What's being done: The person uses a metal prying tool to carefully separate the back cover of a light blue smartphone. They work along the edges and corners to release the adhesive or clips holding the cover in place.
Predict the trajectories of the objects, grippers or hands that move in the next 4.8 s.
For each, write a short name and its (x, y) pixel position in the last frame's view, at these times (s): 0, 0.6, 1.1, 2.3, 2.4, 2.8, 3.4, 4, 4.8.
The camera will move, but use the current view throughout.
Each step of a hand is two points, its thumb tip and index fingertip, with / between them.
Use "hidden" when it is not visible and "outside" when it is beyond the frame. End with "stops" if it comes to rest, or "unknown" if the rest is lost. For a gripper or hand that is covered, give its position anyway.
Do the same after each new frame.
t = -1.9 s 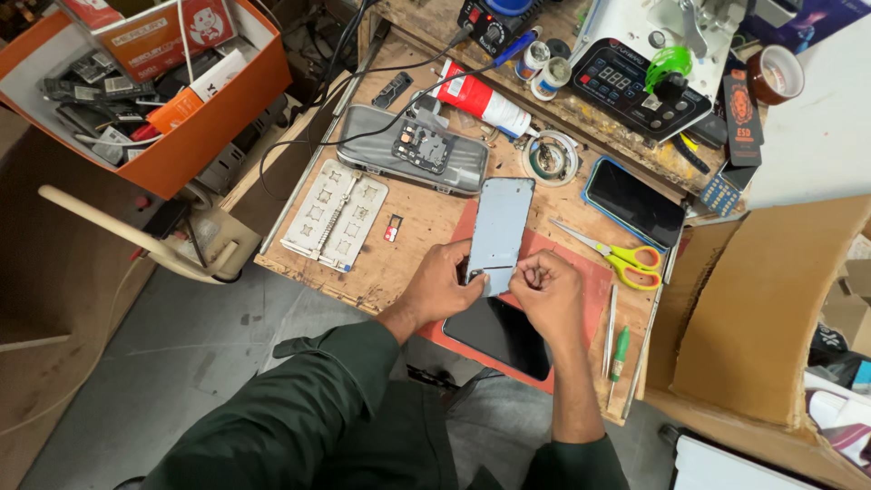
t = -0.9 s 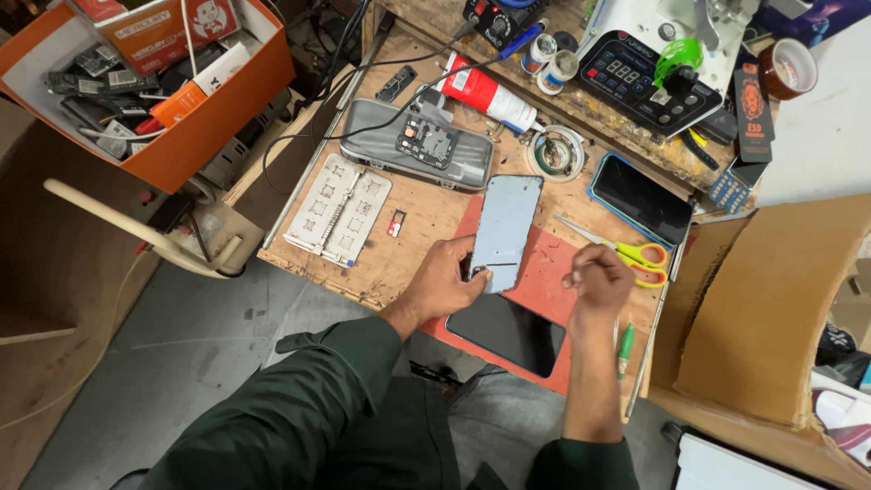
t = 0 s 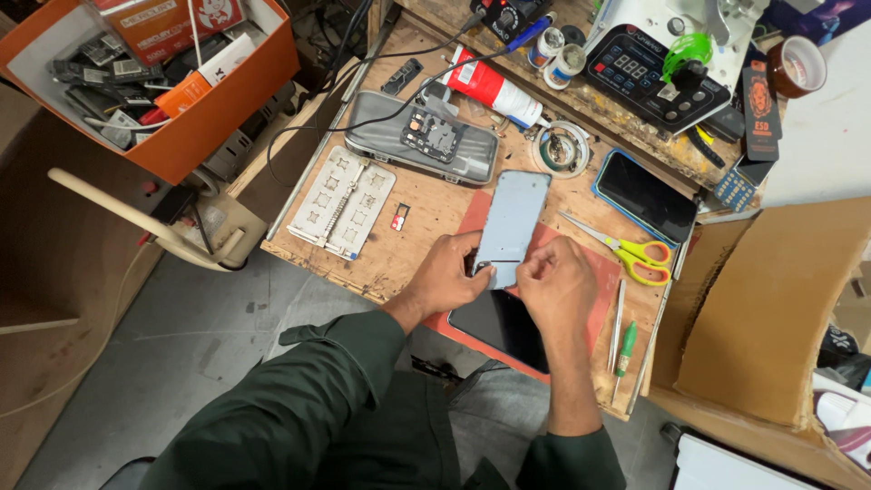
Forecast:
right hand: (533, 261)/(542, 263) (528, 259)/(529, 247) (526, 265)/(536, 267) (525, 266)/(530, 263) (525, 263)/(532, 261) (603, 256)/(594, 260) (526, 256)/(532, 257) (525, 268)/(535, 272) (523, 261)/(530, 243)

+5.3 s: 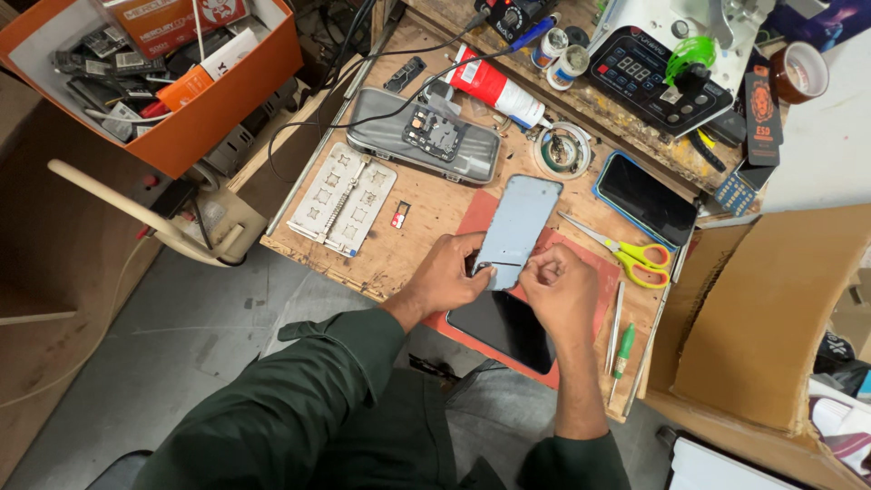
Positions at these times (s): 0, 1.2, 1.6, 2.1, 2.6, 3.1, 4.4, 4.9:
light blue phone back cover: (517, 231) (515, 232) (518, 237) (517, 236) (519, 235) (517, 237) (492, 267) (491, 267)
left hand: (491, 269)/(499, 255) (492, 270)/(500, 254) (492, 273)/(501, 257) (491, 269)/(500, 254) (492, 271)/(499, 254) (492, 271)/(502, 255) (492, 272)/(478, 273) (492, 270)/(486, 267)
right hand: (529, 263)/(536, 268) (526, 264)/(527, 256) (523, 269)/(527, 272) (545, 256)/(544, 263) (531, 261)/(527, 260) (527, 267)/(526, 266) (513, 280)/(517, 283) (510, 280)/(508, 277)

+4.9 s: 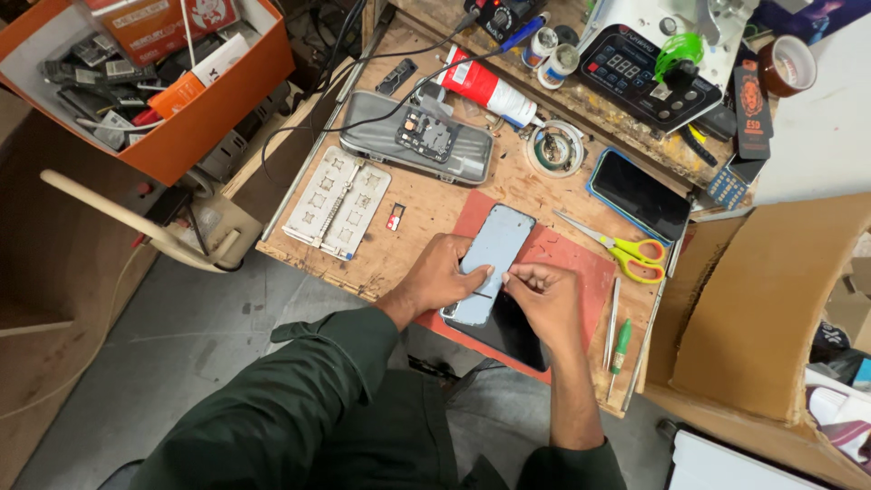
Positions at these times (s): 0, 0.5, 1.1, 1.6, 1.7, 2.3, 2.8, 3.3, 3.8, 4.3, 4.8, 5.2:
light blue phone back cover: (489, 265) (489, 268) (487, 270) (486, 270) (484, 272) (487, 282) (481, 291) stops
left hand: (489, 268)/(483, 266) (489, 271)/(481, 270) (490, 274)/(480, 272) (488, 276)/(479, 273) (487, 278)/(477, 274) (490, 278)/(496, 268) (484, 287)/(477, 282) stops
right hand: (507, 278)/(505, 275) (514, 279)/(517, 281) (508, 282)/(508, 283) (545, 247)/(548, 239) (536, 233)/(543, 210) (521, 240)/(526, 226) (500, 259)/(500, 252) (502, 258)/(502, 252) (506, 258)/(501, 254) (511, 256)/(501, 253) (505, 259)/(505, 252) (510, 251)/(513, 245)

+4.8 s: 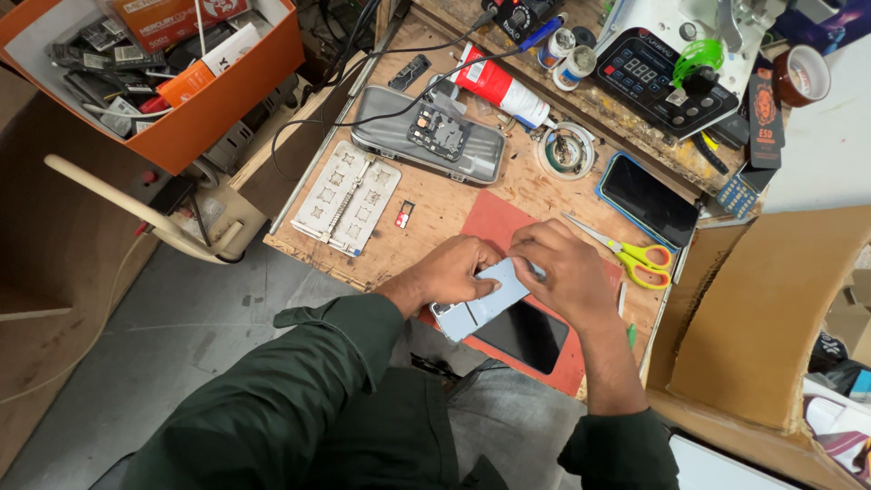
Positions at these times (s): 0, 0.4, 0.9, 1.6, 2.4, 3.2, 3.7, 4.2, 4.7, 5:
left hand: (493, 288)/(496, 281) (493, 289)/(503, 279) (491, 287)/(499, 279) (493, 288)/(465, 272) (491, 289)/(466, 274) (489, 286)/(478, 278) (489, 291)/(466, 275) (490, 289)/(507, 273) (490, 292)/(505, 278) (489, 292)/(502, 279)
right hand: (516, 262)/(516, 254) (521, 254)/(524, 248) (557, 242)/(571, 238) (503, 266)/(507, 254) (506, 263)/(504, 251) (496, 272)/(505, 257) (508, 263)/(503, 249) (516, 261)/(513, 245) (517, 261)/(516, 252) (516, 262)/(516, 252)

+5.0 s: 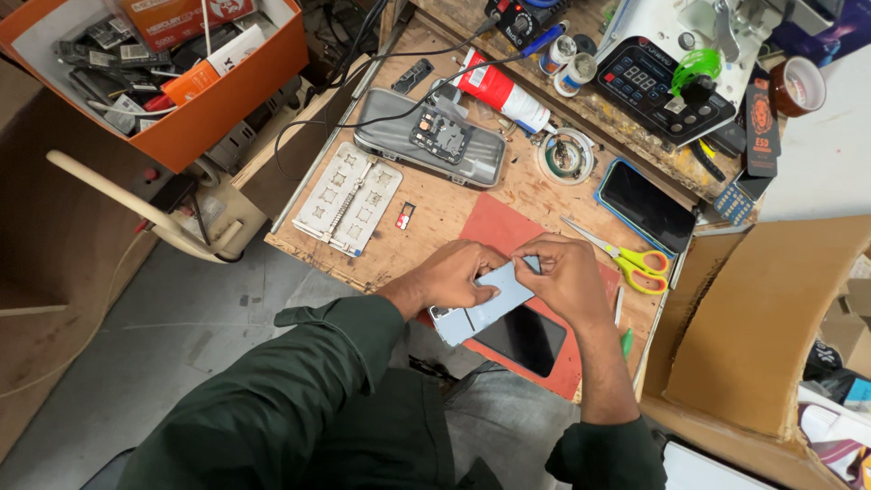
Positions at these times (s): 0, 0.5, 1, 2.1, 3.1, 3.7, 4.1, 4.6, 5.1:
light blue phone back cover: (489, 299) (489, 300) (490, 299) (531, 283) (537, 303) stops
left hand: (490, 294)/(503, 282) (494, 293)/(509, 280) (493, 294)/(505, 284) (502, 254)/(497, 250) (498, 254)/(498, 261) (493, 261)/(485, 264) (495, 257)/(487, 264) (493, 267)/(484, 266) (501, 256)/(500, 262)
right hand: (516, 265)/(517, 255) (519, 266)/(518, 258) (520, 260)/(523, 255) (538, 273)/(563, 231) (543, 291)/(570, 250) (531, 296)/(554, 255) (535, 301)/(555, 260) (538, 299)/(562, 257) (543, 299)/(567, 258)

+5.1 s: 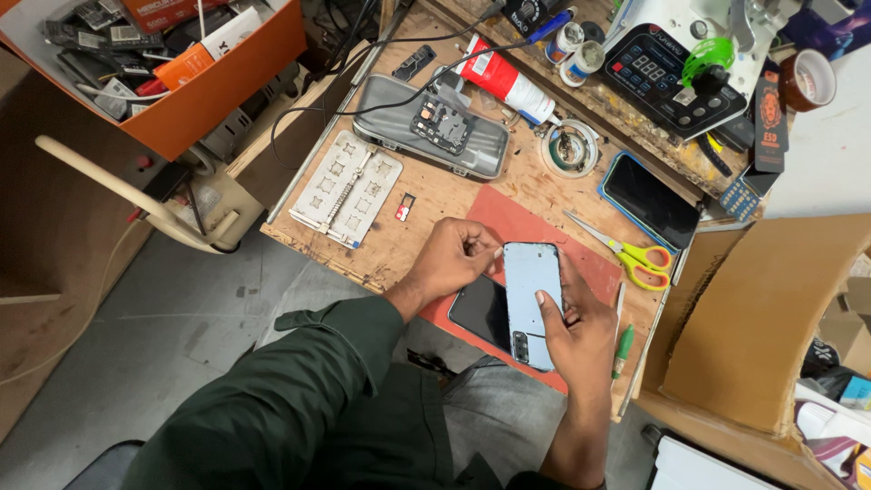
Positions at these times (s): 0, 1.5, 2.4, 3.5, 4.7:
light blue phone back cover: (533, 305) (535, 302) (548, 291) (559, 231) (545, 268)
left hand: (499, 251)/(499, 257) (496, 251)/(501, 255) (490, 264)/(485, 264) (524, 257)/(526, 256) (510, 270)/(503, 270)
right hand: (542, 296)/(566, 254) (545, 291)/(567, 252) (568, 290)/(559, 252) (562, 282)/(572, 261) (531, 289)/(541, 269)

